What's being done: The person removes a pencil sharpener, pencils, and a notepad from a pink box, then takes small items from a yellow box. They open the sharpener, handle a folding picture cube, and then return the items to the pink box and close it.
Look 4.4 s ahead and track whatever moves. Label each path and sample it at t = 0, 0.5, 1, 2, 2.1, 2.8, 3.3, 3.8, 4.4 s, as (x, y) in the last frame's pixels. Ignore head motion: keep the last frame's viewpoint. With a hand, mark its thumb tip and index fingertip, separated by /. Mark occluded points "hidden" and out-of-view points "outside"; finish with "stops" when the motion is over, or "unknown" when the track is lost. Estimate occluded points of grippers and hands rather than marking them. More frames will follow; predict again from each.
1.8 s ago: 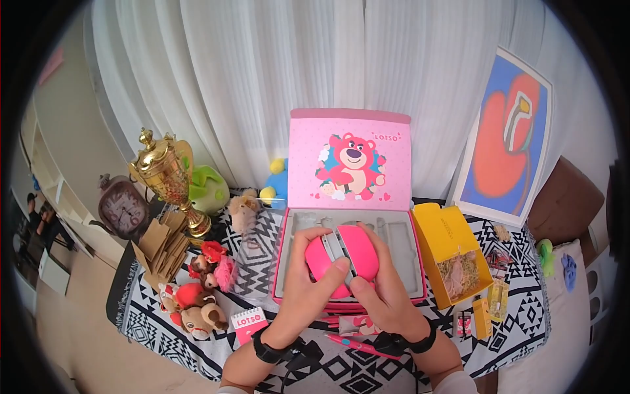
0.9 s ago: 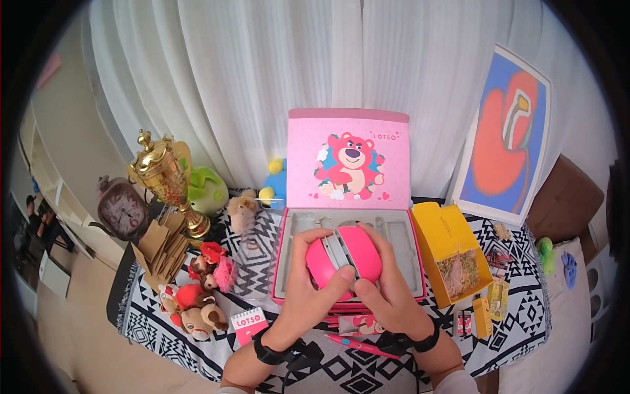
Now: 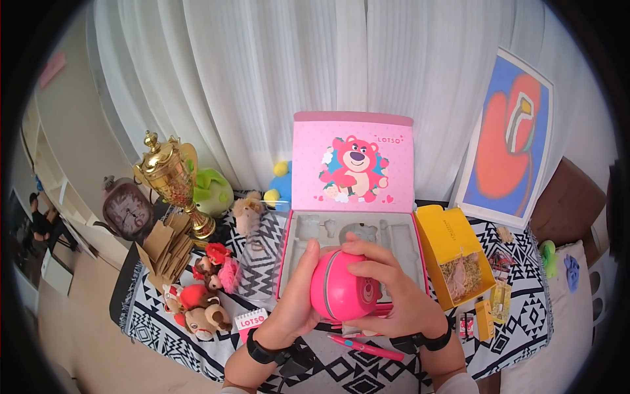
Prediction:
pink round pencil sharpener body: (352, 287) (351, 283) (350, 283) (391, 309) (390, 301) (399, 285) (411, 281) (395, 288) (386, 288)
pink pencil sharpener cap: (319, 283) (326, 282) (327, 282) (374, 319) (371, 310) (371, 278) (390, 282) (368, 286) (364, 293)
left hand: (306, 239)/(350, 243) (314, 239)/(350, 242) (318, 241)/(351, 247) (384, 332)/(388, 273) (380, 330)/(385, 264) (371, 302)/(368, 240) (376, 322)/(395, 263) (385, 341)/(374, 253) (392, 331)/(376, 255)
right hand: (348, 321)/(349, 267) (353, 320)/(346, 269) (355, 308)/(334, 276) (397, 256)/(354, 262) (396, 260)/(353, 265) (385, 309)/(401, 238) (434, 272)/(398, 238) (401, 282)/(389, 243) (392, 274)/(373, 241)

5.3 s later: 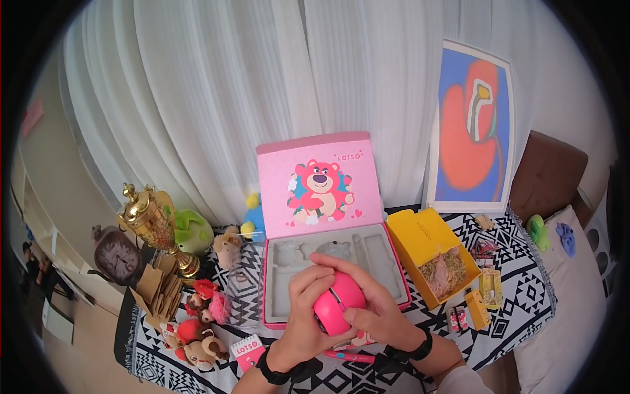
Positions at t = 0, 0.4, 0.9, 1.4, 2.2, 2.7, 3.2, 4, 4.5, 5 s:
pink round pencil sharpener body: (348, 297) (349, 299) (348, 298) (346, 296) (347, 294) (343, 287) (342, 281) (371, 279) (369, 280) (360, 279)
pink pencil sharpener cap: (328, 310) (329, 312) (327, 310) (326, 309) (327, 307) (319, 294) (308, 290) (298, 292) (301, 295) (310, 292)
left hand: (358, 320)/(333, 280) (358, 320)/(337, 283) (357, 323)/(333, 280) (356, 324)/(333, 277) (357, 329)/(333, 269) (359, 326)/(318, 252) (283, 266)/(314, 259) (258, 259)/(323, 259) (261, 261)/(325, 262) (277, 265)/(324, 261)
right hand: (342, 313)/(325, 257) (340, 312)/(323, 258) (340, 316)/(324, 259) (337, 306)/(324, 256) (339, 300)/(326, 254) (334, 297)/(329, 250) (334, 294)/(337, 251) (409, 258)/(376, 240) (419, 266)/(374, 240) (368, 286)/(363, 240)

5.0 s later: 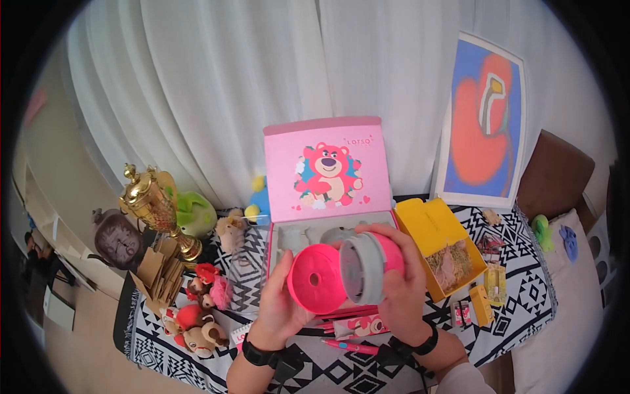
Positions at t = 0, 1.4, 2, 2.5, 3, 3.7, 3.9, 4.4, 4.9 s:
pink round pencil sharpener body: (372, 267) (349, 288) (356, 285) (357, 286) (355, 283) (347, 277) (353, 272) (361, 268) (363, 268)
pink pencil sharpener cap: (317, 280) (320, 283) (330, 291) (335, 298) (335, 297) (322, 282) (328, 277) (346, 277) (352, 272)
left hand: (283, 250)/(333, 247) (326, 293)/(322, 234) (342, 315)/(315, 233) (369, 323)/(345, 257) (366, 308)/(340, 263) (360, 311)/(325, 241) (356, 320)/(316, 234) (335, 297)/(311, 256) (318, 282)/(312, 272)
right hand: (382, 275)/(376, 226) (317, 326)/(341, 254) (336, 332)/(341, 239) (352, 305)/(337, 240) (348, 300)/(335, 244) (332, 307)/(337, 239) (341, 288)/(338, 239) (379, 241)/(336, 251) (383, 232)/(335, 260)

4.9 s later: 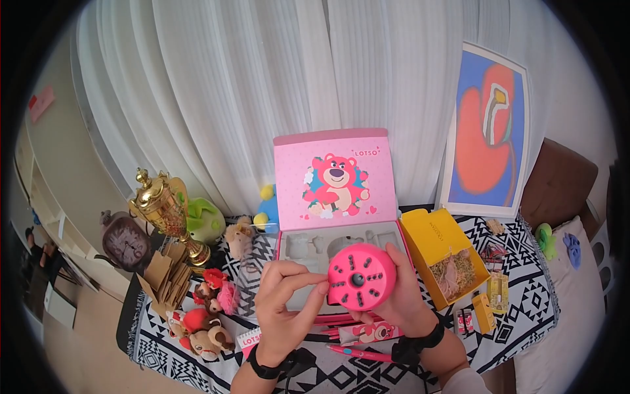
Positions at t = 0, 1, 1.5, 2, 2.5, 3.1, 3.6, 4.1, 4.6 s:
pink round pencil sharpener body: (369, 275) (366, 275) (368, 274) (367, 275) (367, 276) (369, 271) (364, 280) (344, 295) (341, 300)
pink pencil sharpener cap: (359, 279) (357, 279) (361, 277) (357, 280) (355, 282) (346, 279) (337, 287) (315, 292) (314, 297)
left hand: (327, 287)/(321, 278) (326, 288)/(325, 280) (315, 286)/(311, 273) (362, 319)/(349, 285) (364, 319)/(351, 289) (370, 315)/(337, 272) (364, 329)/(328, 249) (298, 285)/(327, 265) (288, 268)/(336, 274)
right hand: (389, 241)/(343, 267) (385, 243)/(340, 264) (390, 238)/(337, 262) (384, 243)/(344, 251) (387, 244)/(341, 253) (374, 268)/(354, 246) (347, 308)/(356, 244) (330, 334)/(337, 263) (337, 338)/(324, 286)

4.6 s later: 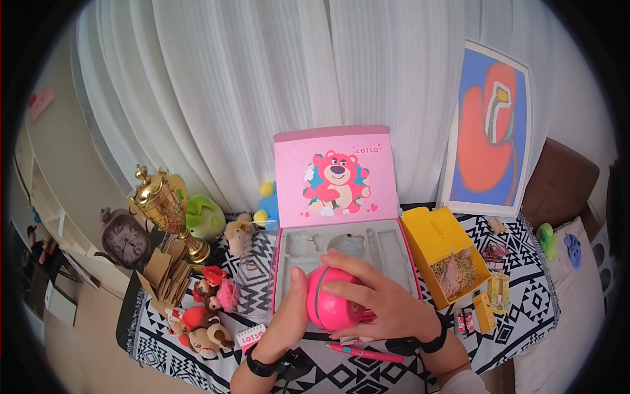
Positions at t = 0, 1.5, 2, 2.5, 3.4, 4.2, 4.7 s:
pink round pencil sharpener body: (341, 299) (356, 292) (354, 292) (346, 301) (356, 284) (350, 298) (357, 288)
pink pencil sharpener cap: (313, 295) (330, 285) (327, 288) (320, 304) (329, 287) (322, 304) (329, 289)
left hand: (287, 266)/(336, 273) (342, 289)/(334, 263) (339, 287)/(332, 270) (312, 263)/(335, 266) (346, 303)/(333, 260) (308, 265)/(342, 268) (343, 292)/(335, 258)
right hand: (336, 338)/(324, 285) (336, 316)/(343, 261) (335, 321)/(337, 264) (330, 346)/(327, 269) (341, 340)/(340, 246) (341, 350)/(330, 266) (350, 315)/(347, 244)

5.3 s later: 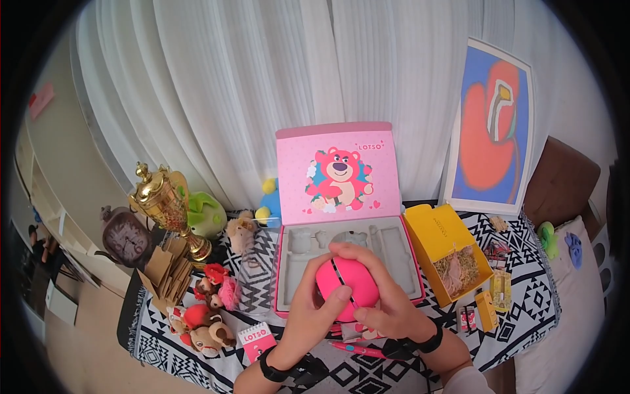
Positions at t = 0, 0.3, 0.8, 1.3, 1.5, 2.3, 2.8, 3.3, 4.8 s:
pink round pencil sharpener body: (358, 284) (358, 283) (349, 285) (345, 291) (345, 296) (347, 304) (347, 294) (351, 290) (361, 283)
pink pencil sharpener cap: (330, 288) (328, 287) (327, 293) (316, 294) (319, 298) (318, 301) (324, 296) (327, 295) (336, 289)
left hand: (351, 287)/(337, 255) (348, 286)/(331, 253) (307, 258)/(336, 260) (304, 251)/(346, 266) (302, 253)/(338, 260) (315, 258)/(352, 269) (307, 265)/(335, 253) (315, 275)/(317, 238) (367, 325)/(342, 244)
right hand: (352, 312)/(343, 248) (351, 314)/(343, 248) (342, 313)/(340, 247) (340, 325)/(337, 255) (339, 330)/(333, 263) (348, 340)/(329, 298) (343, 341)/(336, 258) (335, 332)/(351, 245) (359, 315)/(351, 243)

